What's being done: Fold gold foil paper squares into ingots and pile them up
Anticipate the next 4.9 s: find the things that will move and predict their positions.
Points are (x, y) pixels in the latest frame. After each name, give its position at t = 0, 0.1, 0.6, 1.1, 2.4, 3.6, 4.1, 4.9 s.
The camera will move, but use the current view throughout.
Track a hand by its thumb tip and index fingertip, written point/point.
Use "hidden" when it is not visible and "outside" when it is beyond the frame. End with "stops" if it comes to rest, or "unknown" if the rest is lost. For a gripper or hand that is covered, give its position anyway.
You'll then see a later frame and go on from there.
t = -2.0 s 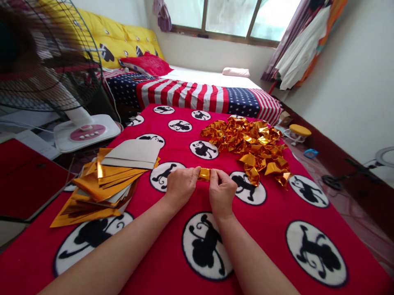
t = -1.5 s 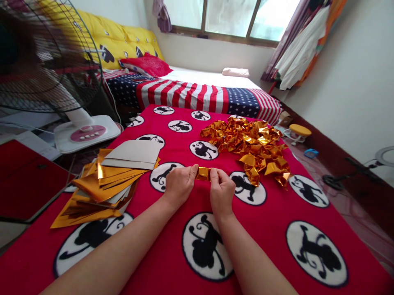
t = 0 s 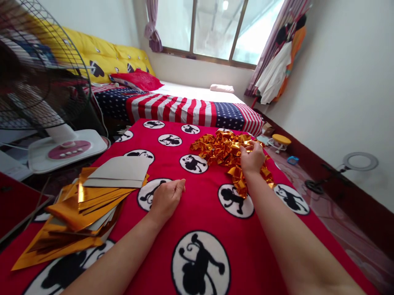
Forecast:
gold foil square with white back: (122, 168) (122, 168) (122, 168) (116, 170) (180, 180) (189, 182) (190, 182) (190, 170)
left hand: (185, 180)/(184, 193) (185, 180)/(184, 193) (177, 176)/(177, 175) (142, 171)/(129, 167) (165, 158)/(164, 162) (185, 171)/(180, 158) (183, 171)/(176, 158) (185, 172)/(185, 167)
right hand: (242, 146)/(247, 143) (234, 153)/(239, 148) (189, 193)/(185, 191) (187, 193)/(184, 193) (190, 187)/(198, 173) (200, 186)/(195, 184) (203, 186)/(204, 171) (225, 176)/(210, 180)

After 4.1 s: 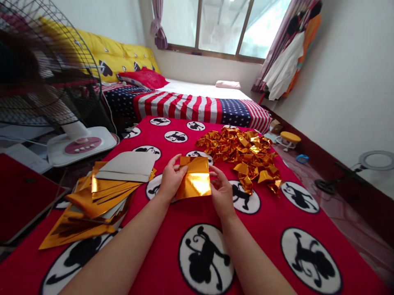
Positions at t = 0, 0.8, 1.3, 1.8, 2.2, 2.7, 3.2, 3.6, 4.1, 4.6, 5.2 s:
gold foil square with white back: (195, 177) (196, 165) (210, 183) (209, 182) (204, 168) (204, 175) (207, 177) (204, 175) (205, 175) (204, 181) (204, 181)
left hand: (189, 167)/(182, 154) (191, 166)/(191, 161) (200, 187)/(207, 183) (204, 188)/(210, 182) (201, 176)/(202, 177) (201, 177)/(197, 164) (201, 174)/(200, 176) (198, 170)/(198, 171) (202, 174)/(202, 170) (200, 171)/(198, 173) (198, 171)/(196, 177)
right hand: (208, 181)/(209, 167) (231, 172)/(216, 176) (222, 173)/(219, 172) (216, 176)/(219, 165) (212, 178)/(210, 172) (212, 177)/(217, 176) (214, 175)/(213, 179) (209, 179)/(209, 175) (208, 178)/(212, 175) (215, 175)/(213, 177) (216, 175)/(214, 178)

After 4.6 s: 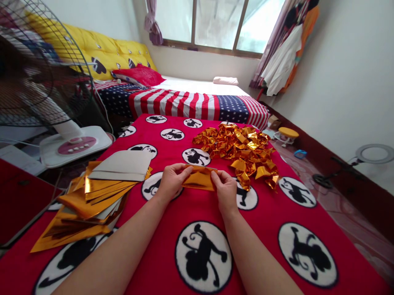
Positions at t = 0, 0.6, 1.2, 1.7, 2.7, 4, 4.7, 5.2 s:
gold foil square with white back: (199, 178) (200, 179) (200, 179) (200, 179) (195, 183) (199, 184) (192, 184) (194, 180)
left hand: (196, 168)/(194, 170) (194, 168)/(192, 175) (196, 169)/(194, 173) (195, 168)/(191, 176) (188, 174)/(185, 174) (188, 177)/(188, 178) (190, 187)/(191, 177) (204, 198)/(205, 182)
right hand: (212, 172)/(210, 174) (213, 172)/(211, 175) (213, 172)/(211, 174) (213, 171)/(210, 175) (206, 177)/(206, 181) (171, 173)/(188, 160) (191, 209)/(198, 181) (194, 207)/(196, 182)

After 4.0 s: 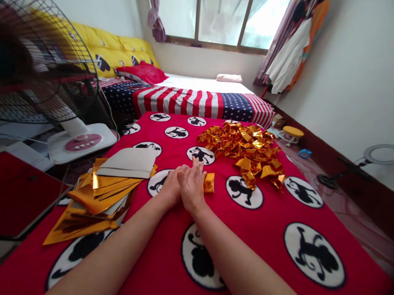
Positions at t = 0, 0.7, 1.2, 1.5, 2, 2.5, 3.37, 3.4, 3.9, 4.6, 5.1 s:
gold foil square with white back: (204, 183) (197, 182) (199, 179) (196, 181) (197, 181) (197, 181) (197, 181) (197, 181) (197, 181) (198, 181) (201, 182)
left hand: (193, 176)/(193, 176) (195, 186)/(196, 176) (210, 196)/(211, 181) (233, 224)/(225, 183) (201, 207)/(195, 181) (201, 205)/(194, 180) (197, 200)/(194, 180) (197, 200)/(194, 180) (197, 200)/(194, 180) (195, 201)/(194, 180) (209, 194)/(204, 174)
right hand: (177, 171)/(193, 159) (196, 207)/(203, 179) (199, 205)/(201, 181) (203, 205)/(200, 183) (200, 203)/(203, 179) (200, 202)/(204, 179) unknown

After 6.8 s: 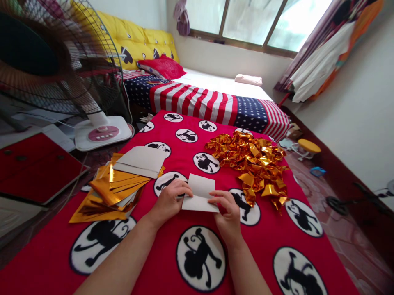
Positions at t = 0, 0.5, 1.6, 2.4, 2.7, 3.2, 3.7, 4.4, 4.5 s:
left hand: (188, 194)/(194, 197) (191, 210)/(194, 207) (189, 196)/(188, 198) (189, 193)/(187, 196) (189, 193)/(188, 195) (189, 193)/(188, 195) (190, 197)/(188, 197) stops
right hand: (216, 206)/(209, 203) (211, 208)/(206, 208) (213, 202)/(215, 207) (215, 202)/(215, 207) (215, 201)/(215, 206) (214, 201)/(215, 207) (210, 207)/(211, 209) (215, 204)/(215, 210) (215, 204)/(215, 210)

